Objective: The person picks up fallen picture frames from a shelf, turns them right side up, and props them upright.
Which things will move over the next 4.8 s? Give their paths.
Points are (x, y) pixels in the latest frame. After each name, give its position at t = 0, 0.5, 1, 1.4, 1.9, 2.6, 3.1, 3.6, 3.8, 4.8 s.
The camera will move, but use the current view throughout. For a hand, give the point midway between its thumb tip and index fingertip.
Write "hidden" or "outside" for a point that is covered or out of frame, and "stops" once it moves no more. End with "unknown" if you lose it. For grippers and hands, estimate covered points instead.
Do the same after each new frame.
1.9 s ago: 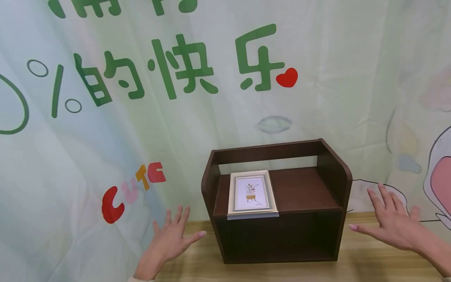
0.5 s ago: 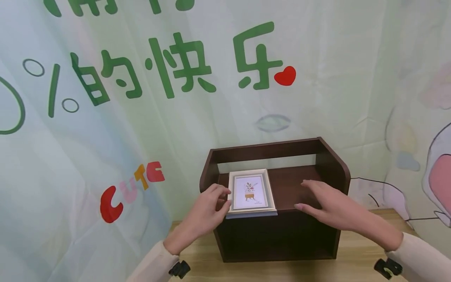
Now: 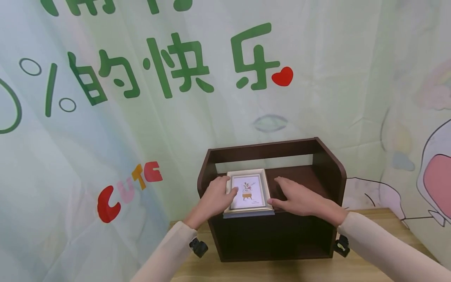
cream picture frame with plant print: (248, 192) (248, 192) (247, 192) (247, 191) (246, 183) (246, 177) stops
left hand: (226, 182) (225, 184) (224, 191) (221, 191) (218, 176) (217, 169) (214, 170) (212, 176) (212, 176) (219, 168)
right hand: (263, 190) (252, 188) (252, 187) (253, 188) (252, 175) (256, 169) (255, 170) (256, 174) (256, 175) (251, 187)

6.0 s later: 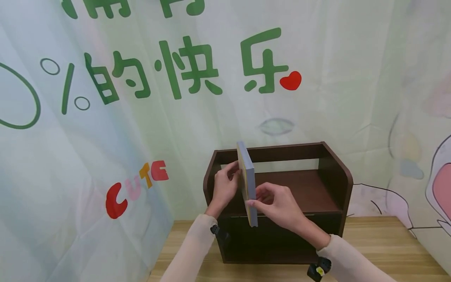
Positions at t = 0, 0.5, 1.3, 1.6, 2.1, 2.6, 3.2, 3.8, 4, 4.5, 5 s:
cream picture frame with plant print: (247, 183) (248, 183) (248, 183) (248, 182) (248, 183) (248, 183) (249, 184) (256, 183) (260, 183) (264, 184) (266, 184)
left hand: (233, 165) (232, 164) (237, 165) (241, 166) (242, 168) (240, 169) (241, 168) (256, 167) (262, 167) (269, 169) unknown
right hand: (242, 198) (242, 198) (242, 199) (242, 198) (250, 188) (246, 190) (249, 190) (264, 191) (267, 191) stops

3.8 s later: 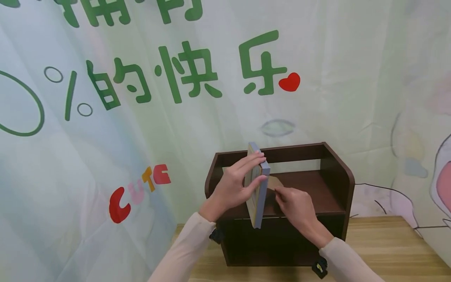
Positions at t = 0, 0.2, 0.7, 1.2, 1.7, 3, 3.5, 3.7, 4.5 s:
cream picture frame with plant print: (257, 185) (261, 185) (265, 186) (267, 186) (267, 186) (264, 184) stops
left hand: (256, 169) (262, 169) (269, 170) unknown
right hand: (265, 192) (269, 193) (270, 194) (271, 195) (271, 196) (259, 197) (257, 198) (258, 197) (267, 190)

